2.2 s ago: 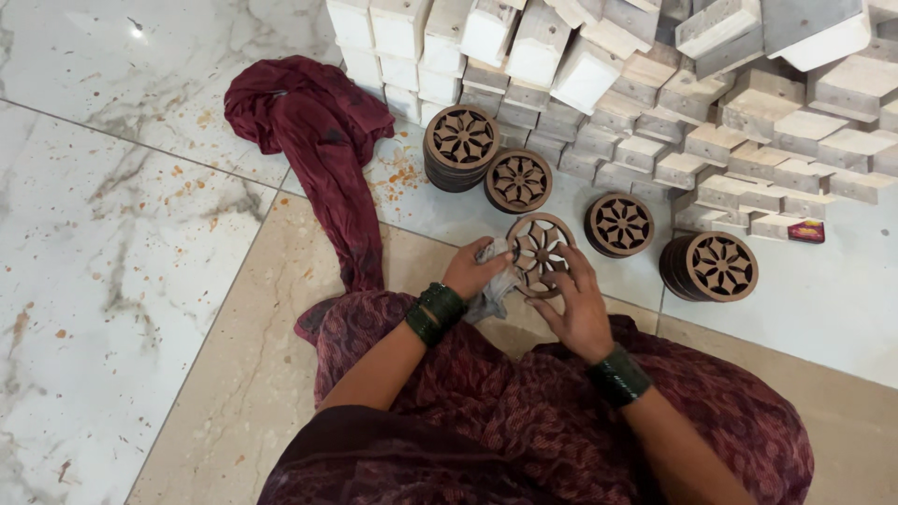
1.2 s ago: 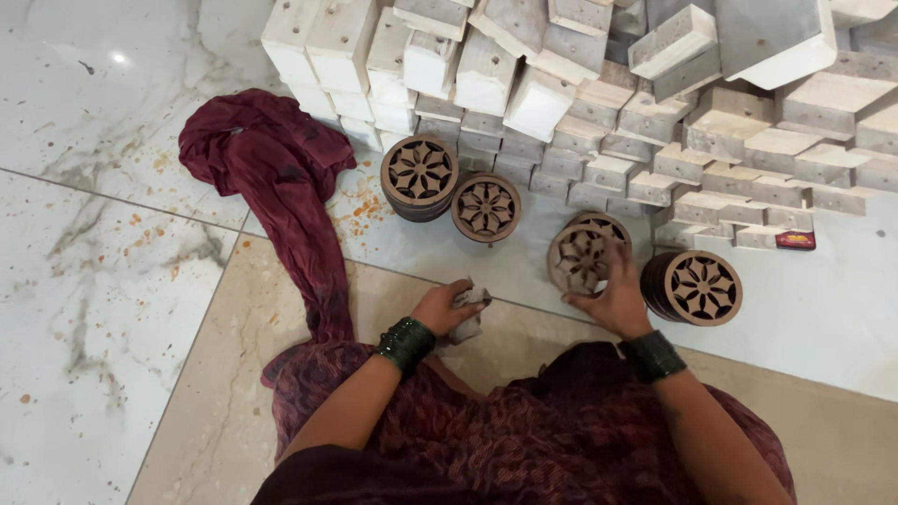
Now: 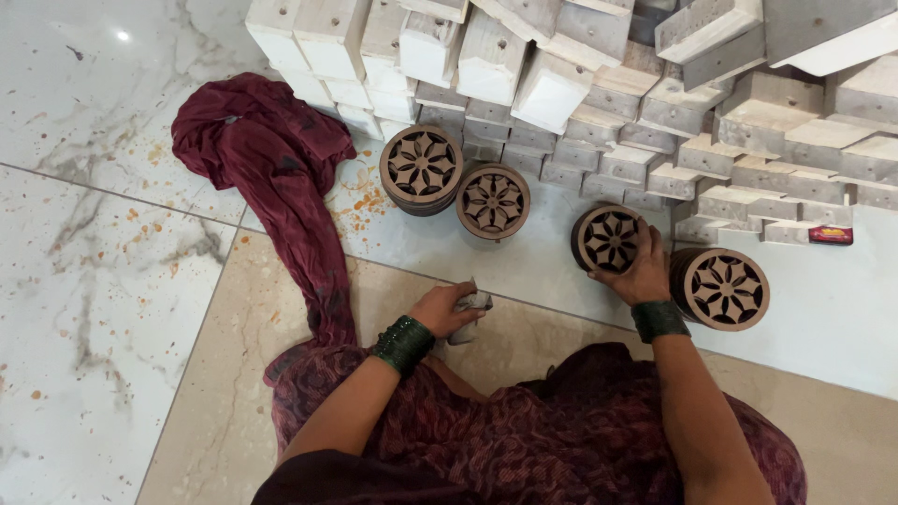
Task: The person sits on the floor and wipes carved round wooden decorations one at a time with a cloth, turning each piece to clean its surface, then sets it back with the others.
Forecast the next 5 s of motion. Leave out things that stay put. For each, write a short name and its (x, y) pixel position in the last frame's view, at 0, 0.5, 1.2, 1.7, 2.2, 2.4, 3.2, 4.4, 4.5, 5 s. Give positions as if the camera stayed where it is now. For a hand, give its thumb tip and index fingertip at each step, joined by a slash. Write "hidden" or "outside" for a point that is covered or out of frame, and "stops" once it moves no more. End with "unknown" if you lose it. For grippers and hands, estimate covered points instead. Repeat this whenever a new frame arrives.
grey wiping cloth: (469, 316) (470, 316) (469, 316) (485, 312) (486, 290) (472, 287) (469, 321) (446, 296) (458, 309) (473, 313)
carved round wooden disc: (492, 201) (492, 201) (492, 201) (492, 201) (497, 194) (521, 209) (516, 338) (541, 313) (530, 318) (519, 327)
left hand: (480, 315)/(474, 289) (481, 315)/(474, 290) (482, 315)/(477, 292) (493, 318)/(489, 296) (488, 288)/(485, 278) (473, 281)/(466, 271) (434, 266)/(433, 248) (400, 272)/(441, 250) (431, 292)/(468, 265) (515, 359)/(520, 299)
right hand: (591, 276)/(643, 216) (591, 276)/(642, 216) (588, 275)/(642, 214) (503, 268)/(505, 235) (500, 225)/(505, 210) (540, 216)/(546, 208) (502, 343)/(505, 326) (546, 330)/(551, 310) (529, 337)/(537, 314) (510, 347)/(510, 322)

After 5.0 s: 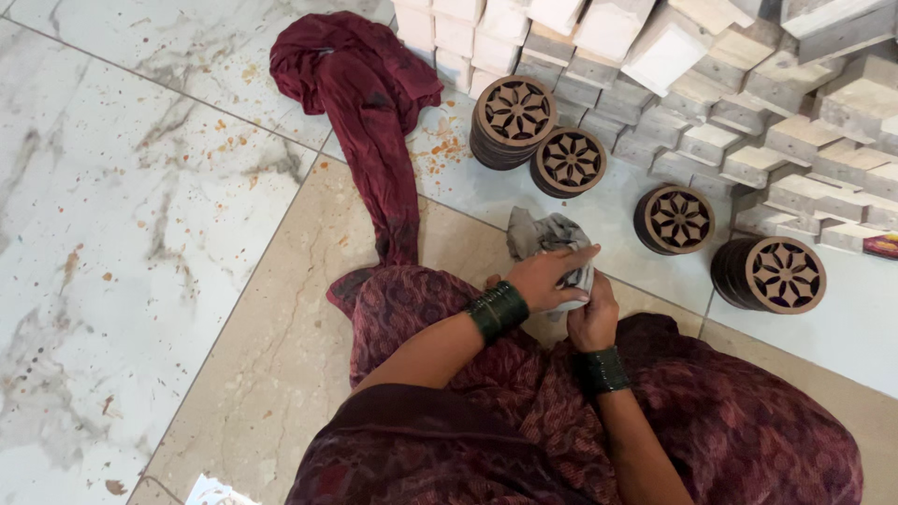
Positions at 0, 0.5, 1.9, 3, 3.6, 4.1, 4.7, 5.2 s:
grey wiping cloth: (553, 250) (545, 254) (568, 276) (572, 257) (579, 255) (545, 253) (567, 260) (548, 249)
carved round wooden disc: (585, 277) (573, 283) (611, 315) (596, 287) (563, 294) (536, 300) (551, 300) (563, 300)
left hand: (587, 298)/(603, 241) (551, 224)/(548, 234) (558, 228)/(572, 249) (588, 280)/(592, 232) (586, 273)/(584, 236) (556, 235)/(555, 235) (572, 258)/(572, 252) (549, 226)/(546, 225)
right hand: (581, 289)/(583, 266) (568, 289)/(572, 266) (626, 320)/(615, 299) (583, 293)/(596, 253) (576, 292)/(585, 254) (545, 315)/(543, 278) (557, 319)/(557, 286) (559, 321)/(564, 275)

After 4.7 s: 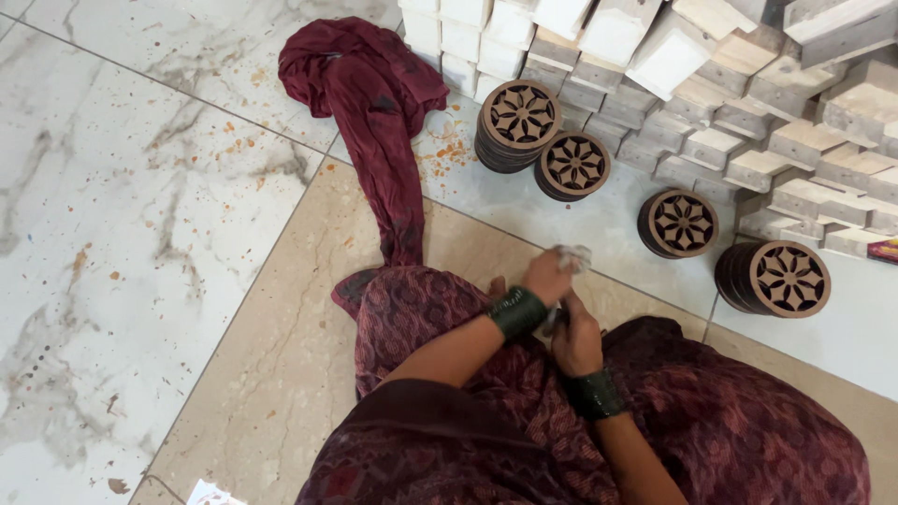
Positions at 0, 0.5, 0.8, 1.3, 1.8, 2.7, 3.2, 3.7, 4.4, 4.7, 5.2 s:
grey wiping cloth: (571, 262) (553, 251) (566, 253) (561, 266) (566, 258) (550, 270) (600, 274) (554, 281) (601, 308) (593, 282) (559, 259)
carved round wooden disc: (555, 301) (568, 302) (576, 297) (570, 303) (569, 315) (596, 293) (604, 310) (592, 297) (583, 318) (580, 325) (607, 296)
left hand: (576, 260)/(577, 254) (553, 228)/(551, 227) (565, 244)/(563, 237) (568, 235)/(558, 238) (577, 251)/(566, 238) (562, 231)/(564, 236) (604, 285)/(604, 260) (563, 231)/(556, 231) (609, 319)/(624, 294) (593, 275)/(590, 259) (558, 236)/(540, 232)
right hand: (561, 321)/(561, 287) (564, 322)/(569, 276) (570, 306)/(574, 281) (569, 313)/(575, 284) (577, 313)/(578, 289) (611, 307)/(617, 281) (597, 316)/(599, 295) (603, 309)/(611, 280) (569, 328)/(577, 314) (569, 324)/(572, 308) (631, 302)/(618, 289)

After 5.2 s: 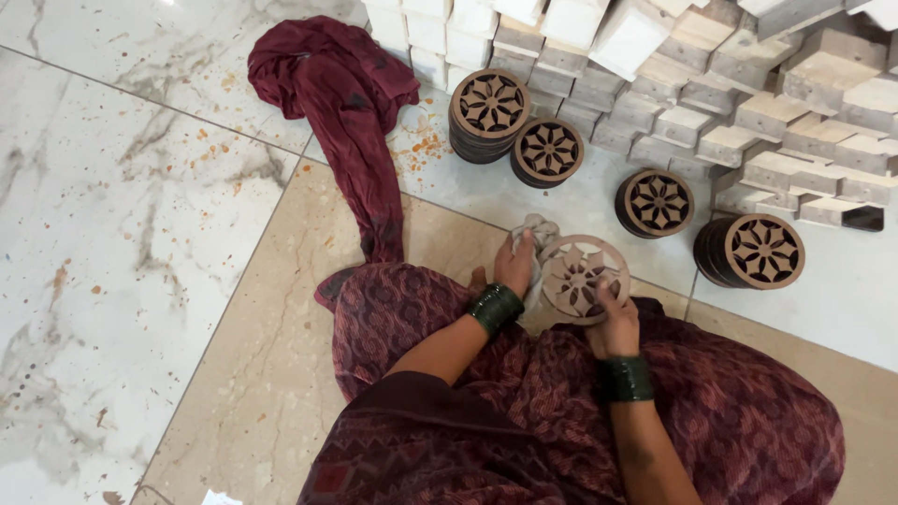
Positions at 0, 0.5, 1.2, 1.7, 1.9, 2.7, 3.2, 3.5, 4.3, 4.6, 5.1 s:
grey wiping cloth: (536, 245) (573, 274) (548, 272) (578, 325) (553, 285) (564, 280) (563, 288) (557, 287) (549, 272) (552, 273) (566, 277)
carved round wooden disc: (584, 279) (576, 304) (586, 294) (640, 277) (615, 293) (592, 305) (605, 286) (600, 283) (589, 273) (594, 271) (622, 252)
left hand: (532, 223)/(517, 220) (582, 282)/(587, 251) (544, 229)/(537, 223) (581, 295)/(574, 283) (557, 253)/(548, 242) (568, 275)/(558, 258) stops
right hand: (606, 283)/(594, 271) (599, 285)/(585, 270) (624, 285)/(608, 272) (686, 283)/(673, 270) (655, 280)/(644, 283) (624, 284)/(612, 284) (639, 284)/(625, 275) (638, 282)/(621, 268) (565, 309)/(630, 261) (567, 310)/(632, 258) (590, 286)/(667, 236)

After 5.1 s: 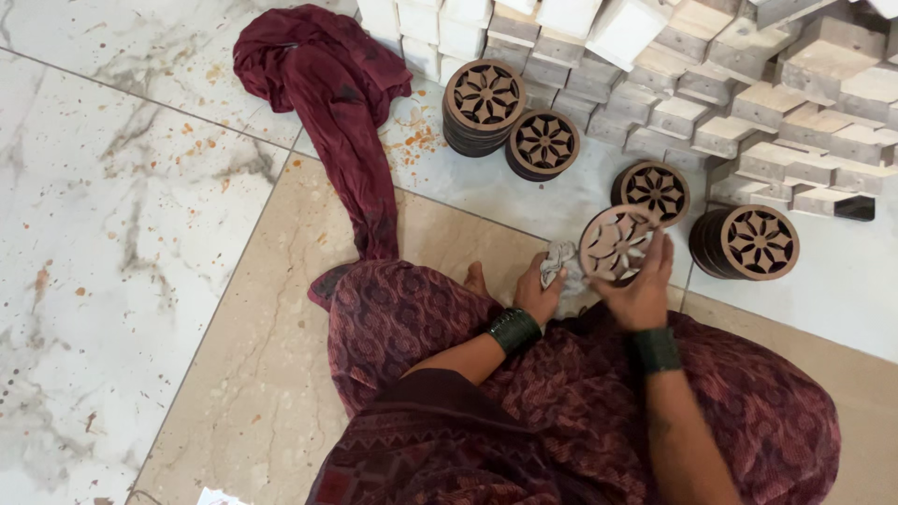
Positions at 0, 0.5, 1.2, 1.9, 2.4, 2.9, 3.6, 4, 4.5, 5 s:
grey wiping cloth: (564, 271) (581, 295) (592, 311) (599, 318) (600, 320) (599, 321) (600, 320) (584, 299) (568, 263) (495, 289)
carved round wooden disc: (620, 245) (661, 209) (663, 193) (659, 192) stops
left hand: (568, 266)/(551, 248) (579, 300)/(576, 276) (581, 320)/(592, 296) (585, 330)/(602, 304) (585, 334)/(604, 308) (584, 335)/(603, 311) (584, 335)/(603, 310) (583, 300)/(583, 275) (567, 268)/(562, 238) (545, 286)/(542, 283)
right hand: (588, 280)/(665, 228) (624, 238)/(705, 183) (631, 220)/(708, 169) (631, 220)/(701, 169) (629, 219)/(698, 168) (630, 220)/(698, 169) (628, 218)/(697, 166) (648, 191)/(693, 163) (570, 258)/(566, 249) (528, 298)/(527, 278)

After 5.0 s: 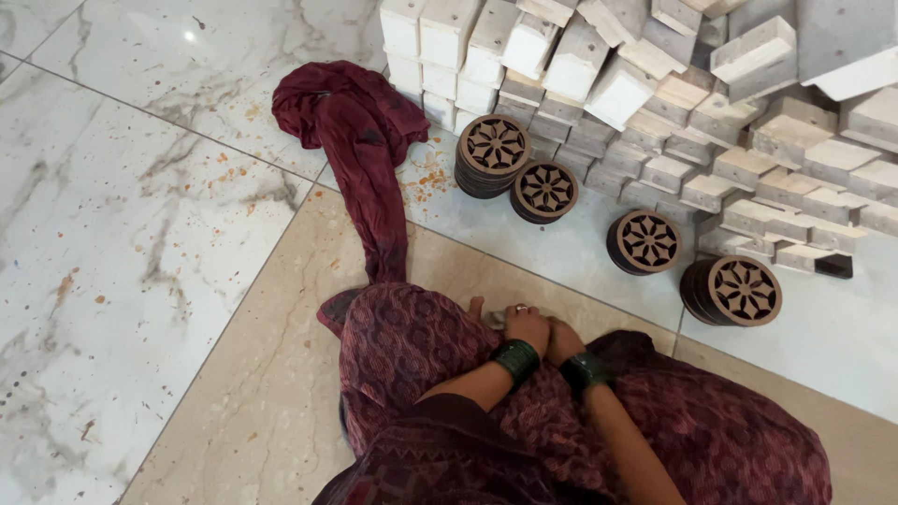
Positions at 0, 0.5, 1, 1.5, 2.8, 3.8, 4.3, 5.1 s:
grey wiping cloth: (495, 320) (502, 316) (488, 281) (472, 244) (481, 225) (476, 230) stops
carved round wooden disc: (544, 189) (544, 189) (544, 189) (544, 189) (547, 187) (560, 276) (578, 269) (539, 283)
left hand: (543, 320)/(541, 317) (557, 328)/(556, 313) (552, 334)/(551, 321) (469, 245)/(463, 221) (485, 220)/(476, 204) (481, 229)/(471, 213) stops
right hand: (527, 329)/(527, 311) (517, 352)/(519, 339) (519, 337)/(523, 324) (492, 291)/(489, 283) (538, 199)/(543, 187) (563, 274)/(565, 268) (564, 270)/(593, 258) (548, 272)/(552, 263)

